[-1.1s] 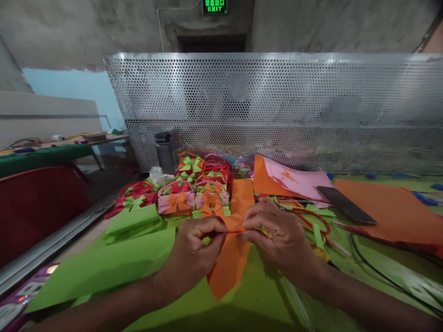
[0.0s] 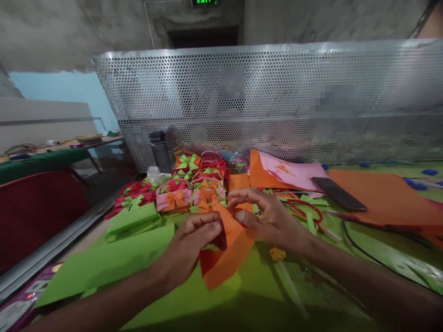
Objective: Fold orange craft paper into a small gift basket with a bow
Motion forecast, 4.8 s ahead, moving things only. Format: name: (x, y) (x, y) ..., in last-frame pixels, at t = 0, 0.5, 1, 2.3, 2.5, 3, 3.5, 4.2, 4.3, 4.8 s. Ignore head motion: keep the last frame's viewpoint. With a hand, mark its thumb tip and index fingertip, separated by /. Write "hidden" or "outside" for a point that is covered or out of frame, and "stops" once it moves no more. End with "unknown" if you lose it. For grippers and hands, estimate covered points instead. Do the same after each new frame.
folded orange paper piece: (227, 245) (230, 257) (236, 256) (227, 251) (224, 246) (222, 224) (223, 225) (224, 229) (223, 236) (221, 235)
left hand: (224, 222)/(228, 235) (225, 221)/(230, 240) (228, 223)/(231, 239) (235, 238)/(234, 251) (231, 234)/(231, 249) (224, 229)/(224, 243) (223, 226)/(223, 234) (223, 224)/(227, 230) (224, 225)/(228, 230) (222, 224)/(225, 233)
right hand: (234, 217)/(228, 198) (239, 225)/(231, 226) (236, 231)/(234, 239) (238, 226)/(236, 235) (237, 226)/(235, 232) (235, 222)/(235, 222) (236, 224)/(241, 228) (243, 224)/(239, 234) (244, 226)/(239, 234) (235, 226)/(235, 231)

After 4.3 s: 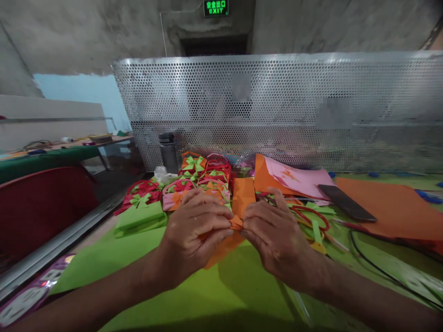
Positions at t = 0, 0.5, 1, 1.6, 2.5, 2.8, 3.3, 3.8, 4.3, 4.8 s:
folded orange paper piece: (230, 236) (229, 235) (232, 232) (227, 244) (230, 235) (233, 240) (236, 216) (234, 242) (234, 252) (233, 254)
left hand: (232, 225)/(236, 230) (231, 225)/(233, 233) (231, 230)/(236, 237) (232, 230)/(235, 229) (227, 224)/(231, 231) (230, 229)/(233, 235) (225, 233)/(227, 242) (229, 229)/(233, 237) stops

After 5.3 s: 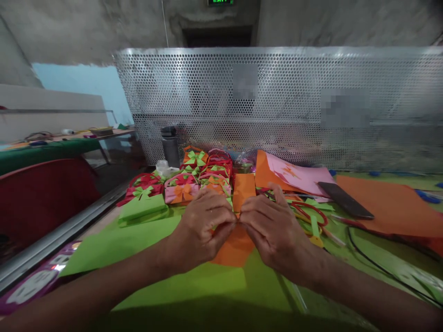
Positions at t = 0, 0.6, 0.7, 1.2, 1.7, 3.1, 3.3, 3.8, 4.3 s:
folded orange paper piece: (235, 244) (239, 240) (238, 249) (229, 247) (226, 240) (244, 213) (235, 223) (238, 223) (249, 241)
yellow hot glue gun: hidden (281, 257) hidden hidden hidden (277, 237) (280, 221) (293, 219) hidden
left hand: (234, 220)/(233, 231) (234, 222)/(237, 196) (238, 224)/(241, 208) (234, 218)/(234, 229) (231, 215)/(235, 220) (231, 204)/(242, 203) (228, 206)/(239, 204) (233, 211)/(238, 199) (238, 208)/(242, 198)
right hand: (247, 223)/(241, 228) (253, 210)/(251, 218) (250, 215)/(249, 222) (245, 221)/(238, 225) (247, 219)/(240, 225) (300, 252)/(279, 229) (303, 230)/(285, 215) (286, 234)/(286, 229) unknown

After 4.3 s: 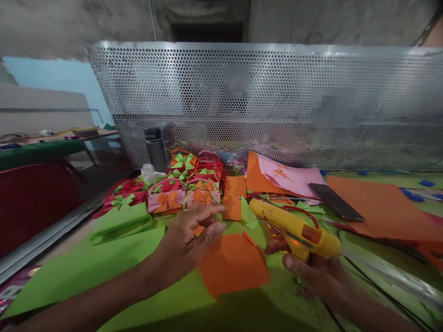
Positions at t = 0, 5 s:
folded orange paper piece: (233, 263) (215, 210)
left hand: (221, 224)/(227, 210) (222, 239)/(224, 238)

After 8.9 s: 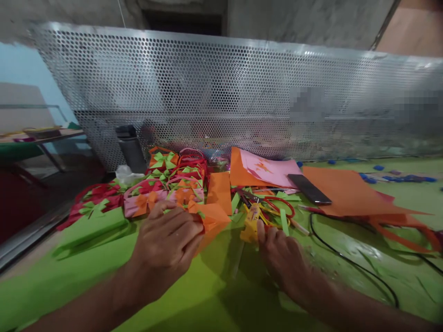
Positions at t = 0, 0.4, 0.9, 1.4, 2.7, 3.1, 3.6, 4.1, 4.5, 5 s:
folded orange paper piece: (210, 223) (215, 235) (211, 240) (205, 273) (205, 280) (205, 282) (206, 286) (208, 289) (210, 290) (209, 280)
yellow hot glue gun: (251, 226) (237, 242) stops
left hand: (201, 226)/(202, 235) (205, 234)/(206, 245) (206, 237)/(210, 246) (212, 238)/(215, 228) (209, 236)/(216, 242) (209, 234)/(215, 244) (212, 237)/(219, 246) (209, 236)/(217, 244) (208, 235)/(216, 245) (207, 235)/(213, 242)
right hand: (277, 245)/(258, 231) (246, 237)/(242, 221) (224, 237)/(222, 241) (224, 235)/(224, 247) (224, 239)/(220, 248) (222, 237)/(221, 247) (222, 241)/(220, 254) (226, 237)/(221, 252) (224, 235)/(219, 248) (225, 233)/(220, 246)

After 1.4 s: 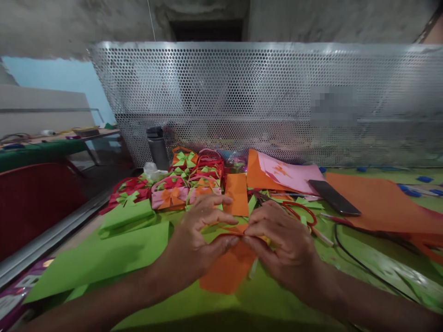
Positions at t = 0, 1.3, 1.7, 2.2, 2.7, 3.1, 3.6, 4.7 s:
folded orange paper piece: (229, 265) (229, 271) (229, 273) (230, 276) (231, 279) (233, 281) (231, 273) (272, 270)
left hand: (234, 233)/(238, 224) (232, 231)/(238, 238) (231, 230)/(237, 239) (235, 233)/(241, 242) (232, 231)/(240, 240) (231, 231)/(238, 241) (229, 231)/(234, 237) (228, 222)/(231, 229)
right hand: (247, 231)/(246, 243) (246, 236)/(242, 244) (244, 234)/(243, 243) (244, 238)/(242, 250) (248, 235)/(242, 248) (246, 233)/(240, 244) (246, 230)/(241, 242) (248, 209)/(242, 219)

